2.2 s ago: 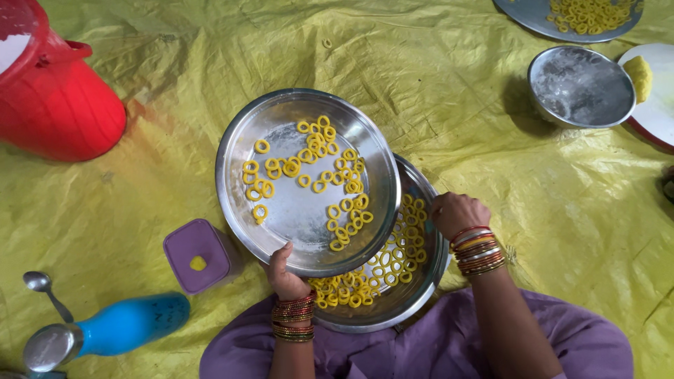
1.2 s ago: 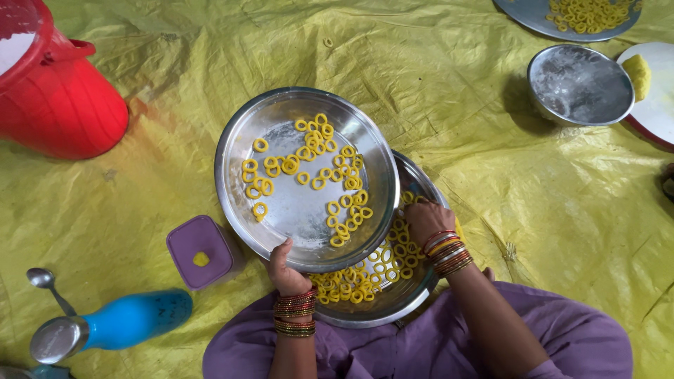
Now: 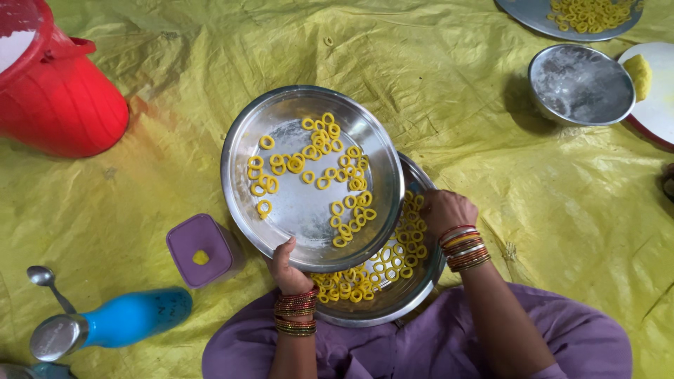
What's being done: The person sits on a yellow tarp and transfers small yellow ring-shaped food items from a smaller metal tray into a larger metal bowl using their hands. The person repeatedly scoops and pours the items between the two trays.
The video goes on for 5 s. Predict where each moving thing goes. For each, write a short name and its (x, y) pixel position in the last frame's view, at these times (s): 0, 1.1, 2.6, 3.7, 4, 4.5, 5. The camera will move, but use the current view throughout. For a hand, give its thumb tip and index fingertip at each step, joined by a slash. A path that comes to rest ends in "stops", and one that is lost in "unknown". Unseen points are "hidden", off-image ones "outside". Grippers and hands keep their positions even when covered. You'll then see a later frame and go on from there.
smaller round steel tray: (312, 178) (377, 201) (286, 177) (377, 199) (385, 203) (380, 203) (307, 180)
small bunch of yellow dough rings: (296, 163) (364, 176) (269, 165) (365, 174) (375, 178) (370, 179) (291, 164)
left hand: (289, 244)/(288, 237) (320, 256)/(327, 255) (272, 241)/(269, 228) (321, 251)/(328, 247) (328, 251)/(333, 242) (326, 253)/(327, 241) (282, 243)/(286, 237)
right hand: (424, 211)/(427, 207) (405, 194)/(403, 183) (435, 211)/(431, 209) (399, 192)/(401, 182) (388, 200)/(390, 194) (395, 198)/(395, 190) (438, 193)/(438, 190)

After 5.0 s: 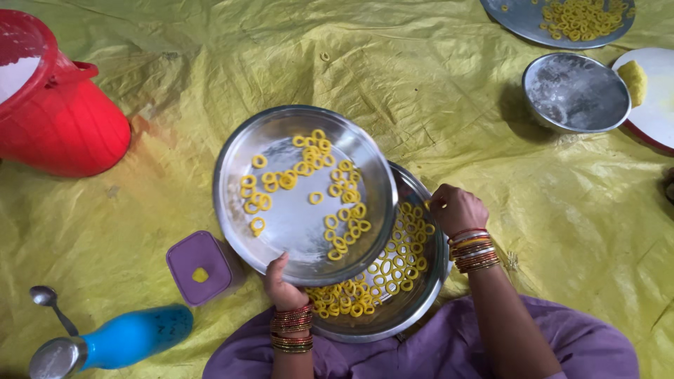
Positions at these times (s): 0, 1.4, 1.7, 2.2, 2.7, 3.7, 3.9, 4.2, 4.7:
left hand: (280, 258)/(284, 253) (279, 257)/(270, 245) (279, 258)/(268, 246) (281, 257)/(268, 242) (282, 257)/(273, 247) (284, 256)/(277, 246) (283, 256)/(272, 245) (283, 255)/(276, 245) (284, 256)/(285, 250)
right hand: (434, 205)/(434, 202) (398, 222)/(392, 214) (403, 221)/(398, 211) (418, 203)/(415, 200) (424, 198)/(419, 191) (423, 219)/(419, 216) (410, 229)/(403, 226) (408, 230)/(402, 228) (430, 203)/(432, 199)

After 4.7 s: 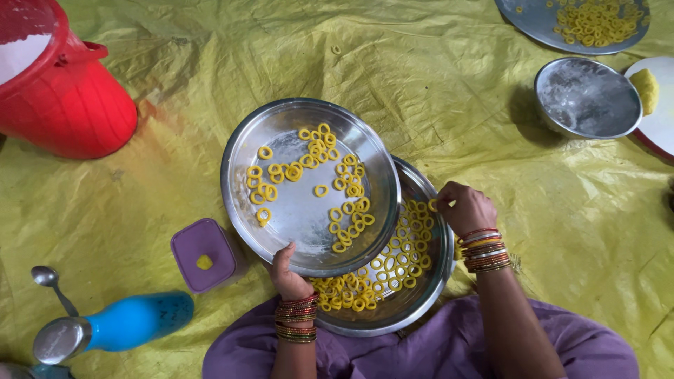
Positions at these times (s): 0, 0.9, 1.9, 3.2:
smaller round steel tray: (311, 186) (326, 190) (399, 226) (311, 187)
small bunch of yellow dough rings: (294, 172) (308, 172) (393, 201) (439, 215)
left hand: (289, 249)/(290, 243) (294, 251)/(291, 238) (337, 265)/(343, 260) (289, 247)/(281, 237)
right hand: (437, 203)/(439, 199) (430, 194)/(435, 190) (404, 206)/(401, 193) (439, 224)/(442, 220)

